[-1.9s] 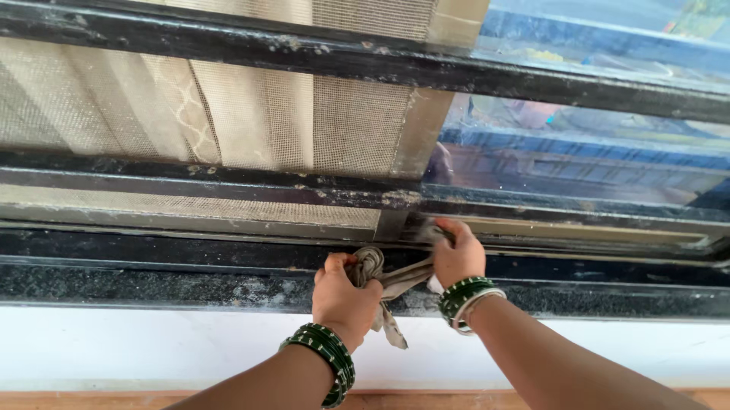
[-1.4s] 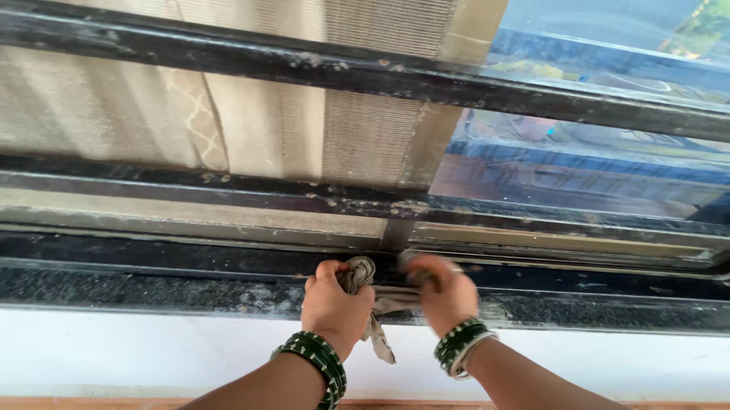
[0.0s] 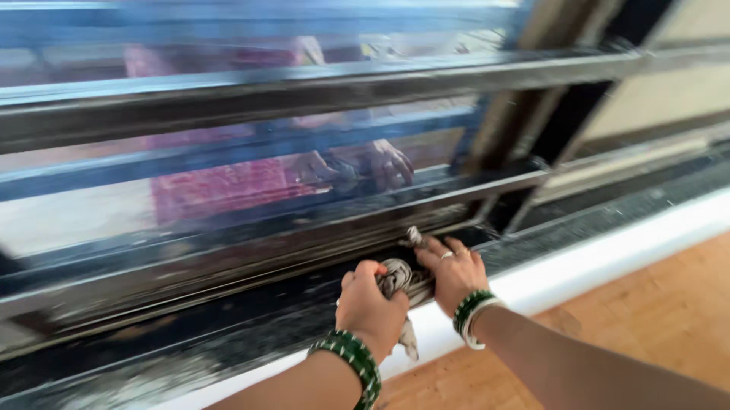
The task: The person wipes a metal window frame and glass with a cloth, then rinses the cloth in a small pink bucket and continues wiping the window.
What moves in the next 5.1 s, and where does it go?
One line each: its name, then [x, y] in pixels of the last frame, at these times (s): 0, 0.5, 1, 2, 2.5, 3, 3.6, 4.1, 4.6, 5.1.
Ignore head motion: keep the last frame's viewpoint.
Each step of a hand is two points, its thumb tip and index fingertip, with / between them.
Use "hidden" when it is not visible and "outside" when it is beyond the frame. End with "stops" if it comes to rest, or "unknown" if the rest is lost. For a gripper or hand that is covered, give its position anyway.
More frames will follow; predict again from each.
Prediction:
grey-beige cloth: [407, 287] [461, 275] [408, 298] [428, 286] [440, 285] [431, 291] [282, 340] [195, 404] [267, 373] outside
left hand: [400, 293]/[380, 272] [452, 282]/[432, 265] [399, 288]/[378, 274] [412, 275]/[399, 264] [426, 273]/[412, 261] [416, 276]/[402, 265] [236, 333]/[224, 324] outside [165, 388]/[177, 375] outside
right hand: [441, 274]/[418, 250] [509, 258]/[521, 240] [431, 258]/[473, 242] [475, 258]/[469, 248] [459, 254]/[473, 242] [489, 250]/[497, 237] [360, 296]/[377, 260] [285, 336]/[288, 299] [323, 293]/[346, 260] [175, 385]/[197, 324]

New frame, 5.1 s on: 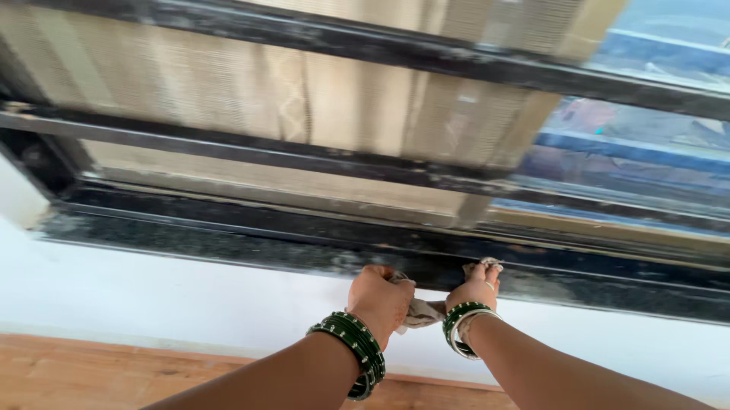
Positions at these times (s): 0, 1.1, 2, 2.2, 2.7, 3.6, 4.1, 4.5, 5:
grey-beige cloth: [424, 311] [486, 259] [391, 239] [340, 228] [191, 228] [131, 207] [280, 210] [209, 195] [88, 94]
left hand: [410, 285]/[400, 280] [418, 263]/[431, 253] [148, 239]/[162, 227] [109, 238]/[128, 225] [87, 250]/[105, 242] [83, 240]/[102, 235] [116, 233]/[140, 224] [82, 194]/[102, 177] [25, 142]/[39, 116]
right hand: [461, 295]/[481, 262] [539, 221]/[534, 233] [360, 242]/[407, 244] [300, 255]/[337, 222] [148, 261]/[187, 220] [131, 247]/[141, 201] [275, 249]/[288, 205] [210, 214]/[216, 170] [93, 148]/[101, 102]

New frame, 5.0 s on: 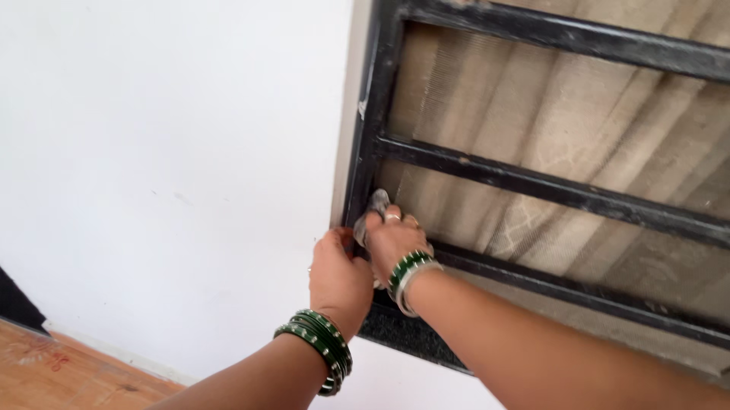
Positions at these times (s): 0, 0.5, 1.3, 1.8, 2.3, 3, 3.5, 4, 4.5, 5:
grey-beige cloth: [371, 216] [490, 250] [493, 239] [370, 206] [507, 251] outside [674, 281] [569, 253] outside outside
left hand: [352, 261]/[348, 236] [381, 266]/[384, 263] [429, 228]/[436, 230] [367, 243]/[369, 217] [479, 271]/[477, 236] [543, 319]/[538, 243] [538, 329]/[537, 251] [539, 306]/[540, 245] [716, 328]/[718, 269] outside
right hand: [372, 260]/[374, 221] [492, 279]/[497, 239] [486, 243]/[500, 209] [375, 249]/[371, 210] [523, 284]/[513, 236] outside [687, 305]/[692, 293] [583, 289]/[565, 238] outside outside

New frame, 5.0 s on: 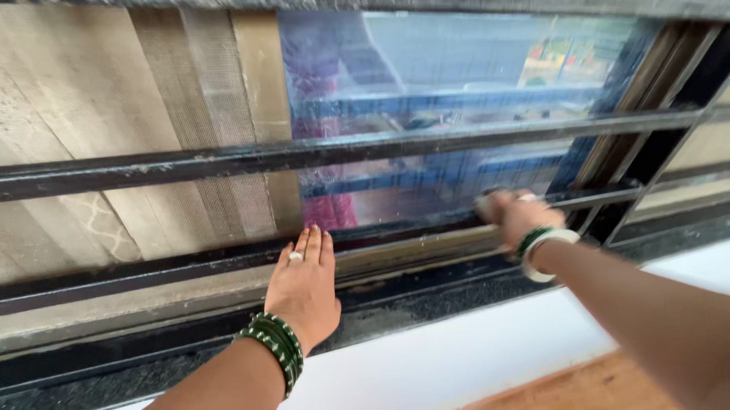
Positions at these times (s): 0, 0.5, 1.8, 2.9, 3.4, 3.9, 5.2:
grey-beige cloth: [490, 208] [435, 233] [606, 213] [618, 199] [602, 159] [529, 154] [365, 152]
left hand: [333, 294]/[320, 234] [324, 281]/[313, 255] [526, 261]/[507, 218] [526, 251]/[516, 231] [510, 189]/[517, 132] [479, 182]/[498, 141] [283, 204]/[260, 126]
right hand: [499, 227]/[500, 212] [441, 252]/[434, 234] [612, 246]/[608, 206] [617, 215]/[642, 172] [590, 191]/[611, 148] [546, 194]/[541, 146] [365, 196]/[374, 136]

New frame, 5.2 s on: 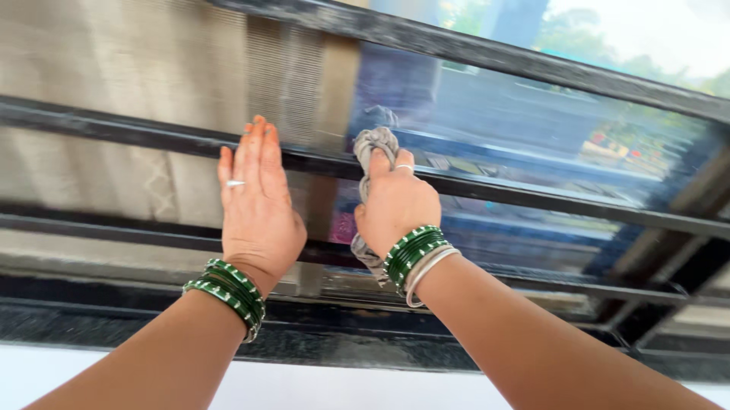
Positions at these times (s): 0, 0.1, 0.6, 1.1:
grey-beige cloth: [371, 169] [331, 158] [355, 185] [408, 275]
left hand: [282, 202]/[268, 127] [269, 202]/[252, 128] [277, 224]/[274, 165] [364, 192]/[367, 201]
right hand: [363, 210]/[382, 154] [327, 208]/[341, 147] [361, 236]/[355, 169] [393, 282]/[419, 216]

